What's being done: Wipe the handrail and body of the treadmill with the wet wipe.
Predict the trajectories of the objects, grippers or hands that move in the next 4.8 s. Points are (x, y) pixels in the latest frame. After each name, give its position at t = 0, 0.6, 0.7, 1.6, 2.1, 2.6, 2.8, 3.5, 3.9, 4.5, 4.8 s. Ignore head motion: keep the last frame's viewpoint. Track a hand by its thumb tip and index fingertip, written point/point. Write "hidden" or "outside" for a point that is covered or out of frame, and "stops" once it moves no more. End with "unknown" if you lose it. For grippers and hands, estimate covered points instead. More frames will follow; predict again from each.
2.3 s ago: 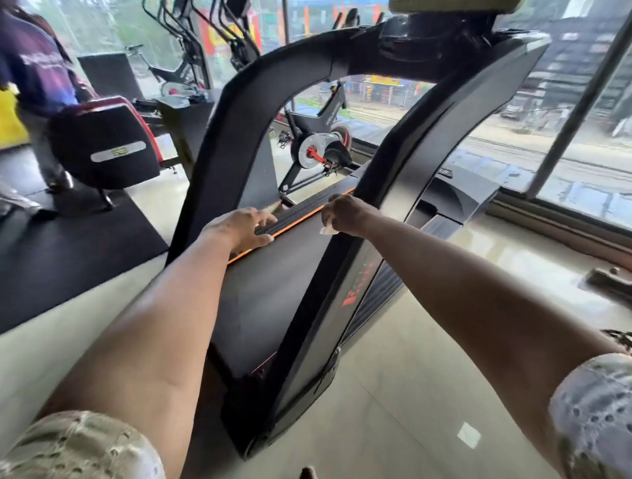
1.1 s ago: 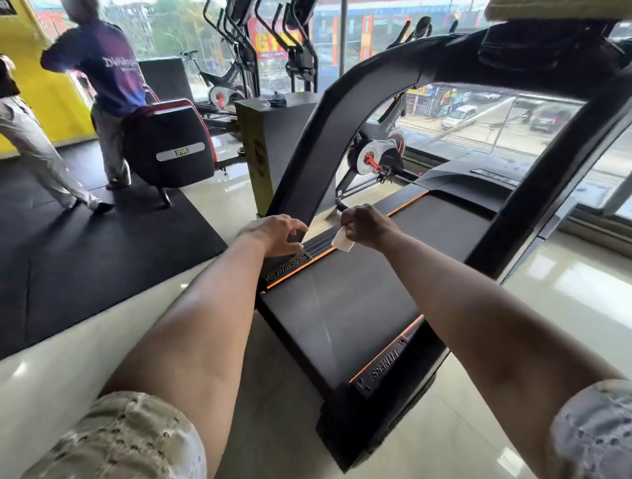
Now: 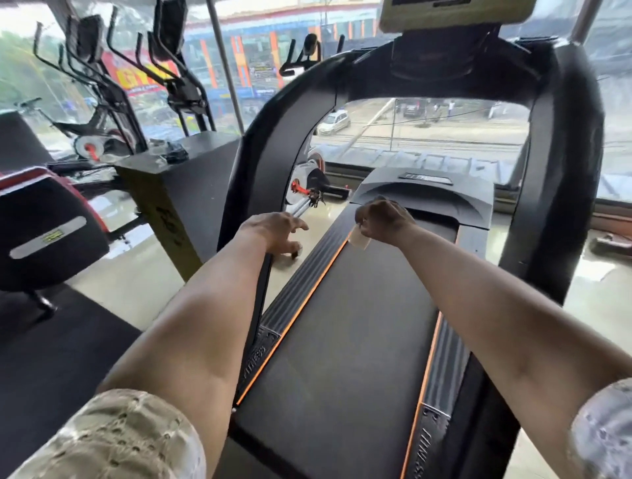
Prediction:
white wet wipe: (358, 237) (390, 160) (391, 143) (455, 47) (505, 27) (521, 32) (515, 40) (524, 48) (529, 52) stops
left hand: (304, 240)/(309, 220) (346, 162)/(353, 148) (346, 150)/(353, 136) (410, 52)/(416, 45) (471, 37)/(477, 30) (484, 38)/(486, 28) (486, 35)/(483, 31) (483, 40)/(478, 39) stops
right hand: (363, 221)/(357, 220) (400, 145)/(397, 144) (402, 131)/(398, 131) (465, 33)/(465, 35) (517, 21)/(511, 21) (525, 30)/(523, 33) (513, 38)/(511, 44) (490, 26)/(487, 41) (524, 51)/(529, 61) (515, 60)/(535, 58) (505, 63)/(528, 58)

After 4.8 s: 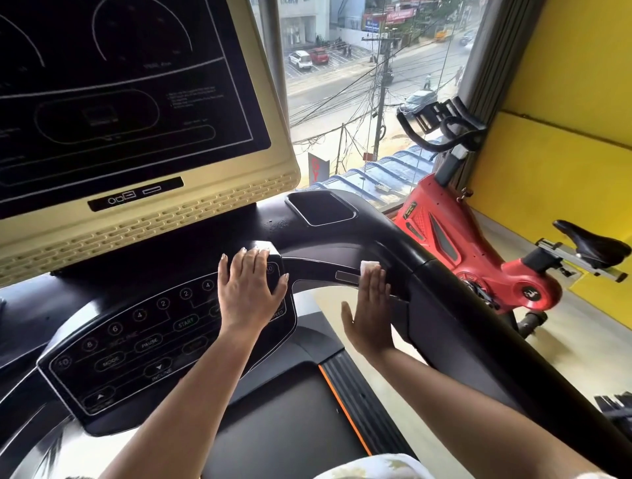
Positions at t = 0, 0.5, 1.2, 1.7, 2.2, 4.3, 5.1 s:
white wet wipe: (369, 268) (327, 264) (299, 272) (336, 288) hidden (302, 252) (265, 218)
left hand: (282, 274)/(258, 252) (283, 274)/(258, 252) (274, 270)/(259, 253) (274, 271)/(258, 251) (273, 272)/(258, 252) (271, 249)/(267, 235) (275, 241)/(269, 234)
right hand: (345, 300)/(366, 274) (314, 310)/(328, 270) (325, 299)/(306, 274) (361, 299)/(335, 289) (395, 304)/(383, 297) (316, 236)/(296, 228) (272, 235)/(259, 218)

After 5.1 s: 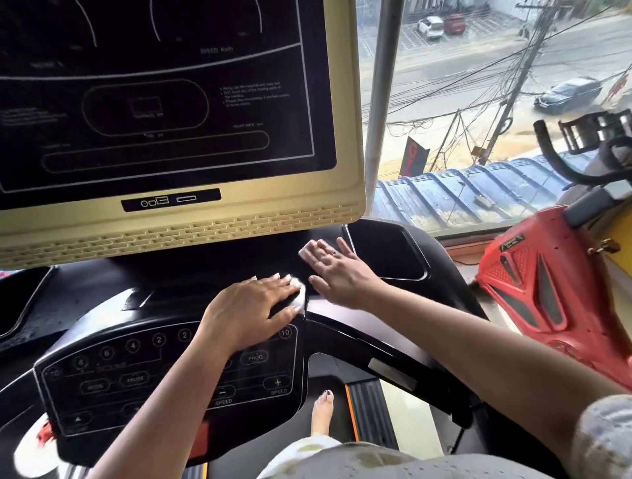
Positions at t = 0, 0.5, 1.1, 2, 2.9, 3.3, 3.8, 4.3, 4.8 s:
white wet wipe: (308, 250) (289, 246) (405, 224) (347, 262) (252, 258) (227, 259) (190, 261) (127, 283) (94, 272)
left hand: (298, 304)/(304, 275) (305, 303)/(304, 277) (343, 293)/(333, 249) (307, 284)/(295, 249) (252, 286)/(246, 265) (178, 299)/(183, 278) (149, 309)/(155, 290) (104, 334)/(106, 307) (106, 337)/(102, 315)
right hand: (309, 274)/(302, 246) (293, 261)/(288, 239) (387, 236)/(404, 218) (330, 288)/(341, 257) (261, 266)/(251, 254) (232, 266)/(224, 252) (188, 276)/(186, 262) (133, 284)/(125, 276) (101, 287)/(89, 277)

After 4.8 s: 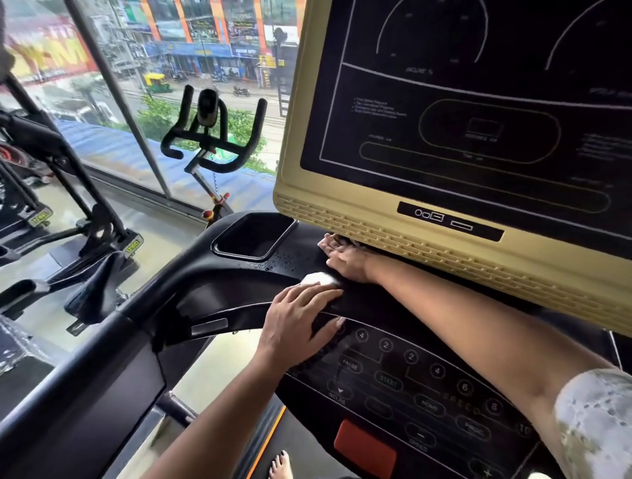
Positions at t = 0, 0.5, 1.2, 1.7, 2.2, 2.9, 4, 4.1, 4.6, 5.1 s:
white wet wipe: (327, 243) (291, 262) (270, 265) (244, 264) (231, 263) hidden (288, 245) (273, 256) (271, 251) (276, 209)
left hand: (341, 313)/(337, 289) (289, 303)/(296, 288) (263, 308)/(269, 292) (265, 311)/(269, 292) (264, 310)/(269, 292) (163, 296)/(163, 276) (239, 256)/(237, 233) (239, 255)/(237, 233) (236, 255)/(238, 234) (236, 254)/(229, 230)
right hand: (329, 258)/(319, 244) (305, 272)/(289, 260) (284, 276)/(266, 266) (260, 272)/(236, 264) (257, 275)/(227, 266) (225, 293)/(192, 301) (286, 266)/(286, 241) (282, 272)/(276, 251) (270, 274)/(269, 248) (258, 216)/(268, 208)

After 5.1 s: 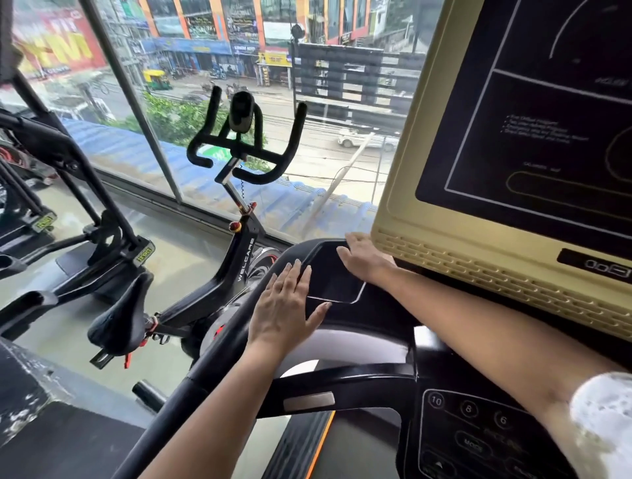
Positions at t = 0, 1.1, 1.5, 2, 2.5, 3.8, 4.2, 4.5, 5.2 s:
white wet wipe: (355, 238) (421, 302) (448, 322) (458, 342) hidden outside outside outside outside
left hand: (327, 301)/(305, 265) (391, 333)/(386, 290) (391, 321)/(383, 293) (409, 357)/(388, 312) (406, 356)/(388, 314) (508, 373)/(496, 339) (510, 376)/(497, 342) (511, 375)/(498, 341) (519, 400)/(482, 332)
right hand: (337, 248)/(341, 236) (400, 326)/(411, 297) (448, 341)/(444, 321) (456, 356)/(436, 335) (487, 375)/(490, 346) outside outside outside (621, 402)/(608, 384)

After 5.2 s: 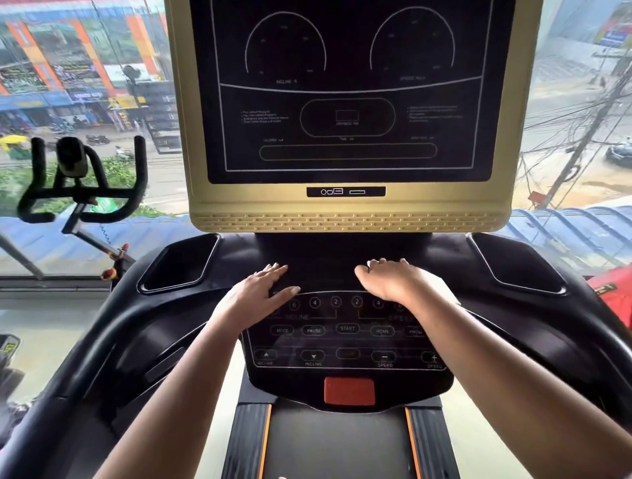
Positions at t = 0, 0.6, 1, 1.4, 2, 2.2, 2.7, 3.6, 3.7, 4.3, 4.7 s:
white wet wipe: (373, 264) (319, 257) (329, 252) (413, 267) (442, 289) (440, 316) (428, 315) (396, 340) (416, 323) (412, 329) (381, 340)
left hand: (300, 288)/(287, 261) (296, 288)/(283, 260) (299, 289)/(282, 262) (299, 289)/(293, 269) (362, 305)/(352, 274) (364, 308)/(353, 274) (363, 309)/(352, 274) (347, 313)/(347, 279) (338, 316)/(340, 281) (281, 318)/(285, 285) (271, 322)/(275, 288)
right hand: (358, 266)/(366, 263) (303, 262)/(310, 254) (327, 254)/(332, 247) (415, 271)/(411, 270) (434, 335)/(442, 293) (434, 370)/(438, 321) (420, 354)/(430, 310) (388, 382)/(401, 337) (398, 363)/(415, 323) (388, 362)/(413, 326) (361, 377)/(381, 339)

